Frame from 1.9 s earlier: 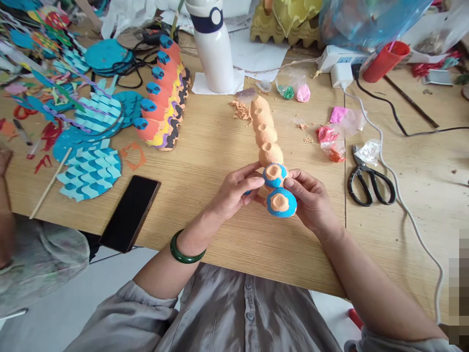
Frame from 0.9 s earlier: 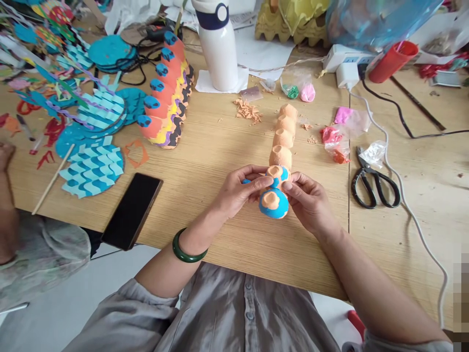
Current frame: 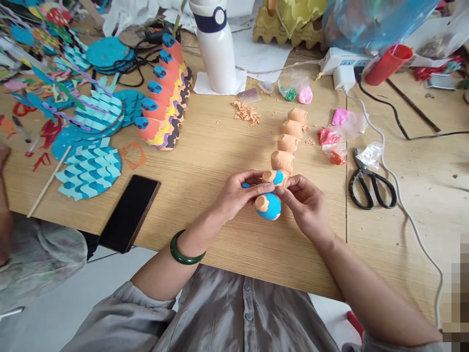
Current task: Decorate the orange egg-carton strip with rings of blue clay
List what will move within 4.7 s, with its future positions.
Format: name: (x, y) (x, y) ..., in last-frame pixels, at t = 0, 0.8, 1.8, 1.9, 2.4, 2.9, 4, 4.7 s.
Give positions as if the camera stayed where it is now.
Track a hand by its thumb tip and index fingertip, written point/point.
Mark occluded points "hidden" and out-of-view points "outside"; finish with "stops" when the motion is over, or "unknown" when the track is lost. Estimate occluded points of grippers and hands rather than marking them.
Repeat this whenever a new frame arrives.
orange egg-carton strip: (283, 161) (286, 160) (282, 158) (274, 157) (269, 146) stops
lump of blue clay: (246, 186) (235, 177) (240, 182) (234, 178) (260, 191) (273, 185) (270, 188) (265, 185)
left hand: (276, 185)/(272, 178) (246, 162)/(253, 154) (266, 184)/(262, 180) (258, 176)/(258, 170) (264, 181)/(276, 154) (272, 185)/(277, 177) (273, 183)/(276, 180) (280, 192)/(278, 177)
right hand: (276, 189)/(281, 191) (278, 189)/(271, 186) (281, 191)/(273, 179) (279, 193)/(271, 179) (263, 199)/(268, 187) (277, 190)/(280, 182) (277, 191)/(277, 187) (278, 194)/(274, 195)

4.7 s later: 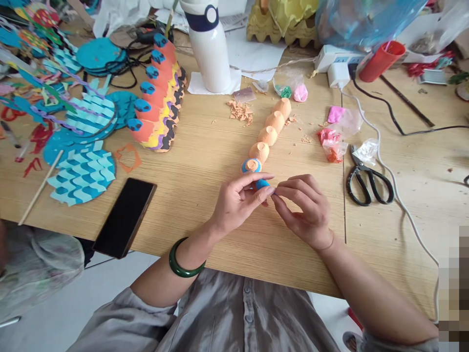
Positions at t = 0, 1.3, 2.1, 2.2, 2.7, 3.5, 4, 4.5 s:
orange egg-carton strip: (263, 146) (269, 152) (287, 151) (286, 151) (284, 155) (285, 148) stops
lump of blue clay: (262, 185) (236, 178) hidden hidden hidden (255, 177) stops
left hand: (278, 191)/(275, 176) (245, 175)/(256, 165) (274, 167)/(280, 158) (272, 168)/(280, 158) (277, 173)/(282, 175) (279, 175)/(277, 156) (278, 174)/(277, 153) (280, 177)/(278, 154)
right hand: (276, 193)/(272, 195) (280, 180)/(280, 177) (296, 185)/(283, 171) (296, 186)/(280, 171) (288, 189)/(271, 173) (284, 179)/(281, 181) (291, 176)/(284, 182) (289, 177)/(285, 182)

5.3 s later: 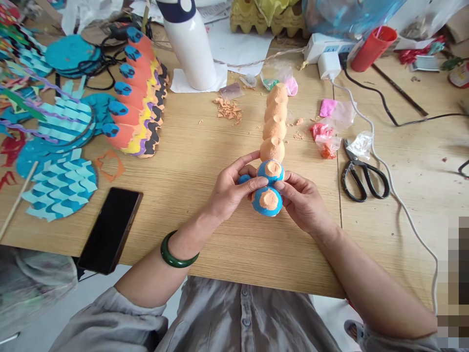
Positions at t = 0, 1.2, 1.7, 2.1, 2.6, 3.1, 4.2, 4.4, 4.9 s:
orange egg-carton strip: (273, 150) (277, 154) (275, 154) (273, 154) (274, 155) (274, 155) (282, 152) (282, 151) (278, 148)
left hand: (271, 179)/(265, 153) (269, 179)/(268, 159) (271, 179)/(266, 155) (273, 182)/(265, 156) (274, 182)/(267, 158) (269, 178)/(266, 156) (266, 184)/(270, 157) (265, 182)/(270, 157) (277, 189)/(265, 157)
right hand: (277, 182)/(275, 184) (281, 178)/(281, 189) (281, 177)/(277, 187) (274, 185)/(275, 186) (274, 185)/(278, 188) (280, 185)/(275, 188) (283, 176)/(279, 193) (289, 170)/(278, 189) (288, 173)/(274, 190)

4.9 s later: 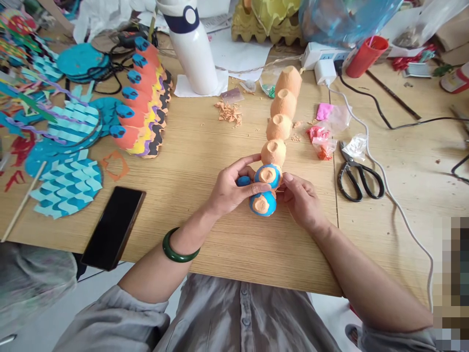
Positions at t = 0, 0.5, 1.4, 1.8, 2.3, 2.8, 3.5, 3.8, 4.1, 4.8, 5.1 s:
orange egg-carton strip: (275, 149) (265, 127) (261, 132) (260, 133) (255, 133) (250, 150) (246, 161) stops
lump of blue clay: (243, 181) (244, 186) (243, 186) (244, 187) (244, 184) (239, 179) (233, 172) (247, 181) (255, 192) (264, 186) (265, 183)
left hand: (274, 187)/(264, 158) (269, 199)/(260, 164) (268, 186)/(269, 184) (270, 188)/(271, 186) (267, 188)/(260, 190) (267, 172)/(260, 182) (236, 148)/(249, 157) (251, 175)/(264, 144) (260, 192)/(274, 148) (270, 181)/(271, 171) (270, 180)/(272, 171)
right hand: (285, 173)/(272, 189) (281, 177)/(280, 197) (274, 181)/(274, 196) (274, 180)/(274, 194) (278, 177)/(274, 195) (269, 176)/(268, 180) (273, 179)/(269, 181) (270, 185)/(265, 177) (261, 193)/(257, 186) (271, 187)/(269, 185) (274, 184)/(274, 188)

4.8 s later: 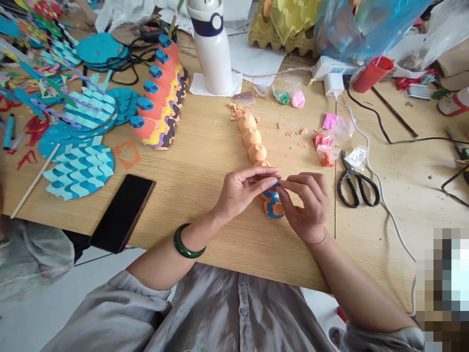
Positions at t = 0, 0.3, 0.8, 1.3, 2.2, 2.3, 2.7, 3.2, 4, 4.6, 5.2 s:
orange egg-carton strip: (260, 160) (260, 160) (260, 160) (260, 160) (268, 166) (269, 162) (264, 136) (259, 136) (257, 132) (277, 136) (262, 135)
lump of blue clay: (272, 185) (273, 182) (269, 177) (251, 168) (248, 191) (249, 188) (248, 184) (245, 177) (249, 181) (253, 183) (249, 180)
left hand: (279, 180)/(279, 172) (279, 180)/(280, 172) (269, 167)/(277, 169) (262, 167)/(269, 160) (267, 179)/(269, 179) (268, 180)/(270, 177) (263, 177)/(258, 179) (262, 179)/(260, 185) (261, 176)/(256, 185) (269, 186)/(264, 193) (267, 181)/(264, 189)
right hand: (279, 186)/(277, 184) (281, 184)/(281, 188) (293, 181)/(290, 174) (288, 174)/(288, 172) (291, 172)/(285, 176) (295, 174)/(287, 176) (294, 183)/(285, 177) (288, 188)/(276, 179) (284, 176)/(275, 182) (278, 182)/(274, 199) (282, 179)/(274, 195)

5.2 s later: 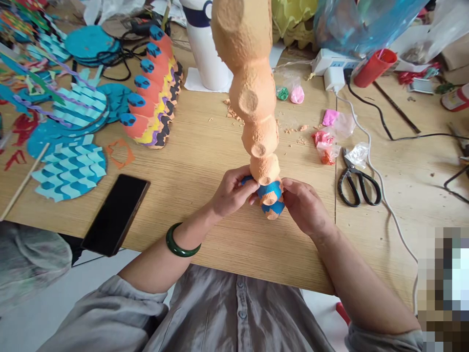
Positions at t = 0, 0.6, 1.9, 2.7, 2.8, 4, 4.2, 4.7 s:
orange egg-carton strip: (259, 132) (260, 134) (271, 137) (265, 141) (263, 143) (260, 144) (259, 145) (273, 146)
left hand: (265, 181)/(261, 188) (264, 182)/(259, 190) (267, 189)/(263, 193) (268, 190)/(264, 191) (267, 189)/(263, 190) (270, 188)/(264, 189) (279, 189)/(269, 189) (273, 169)/(265, 186)
right hand: (280, 178)/(272, 195) (281, 177)/(273, 193) (275, 187)/(275, 199) (275, 183)/(273, 194) (277, 180)/(272, 193) (273, 181)/(271, 195) (274, 181)/(273, 194) (285, 170)/(278, 179)

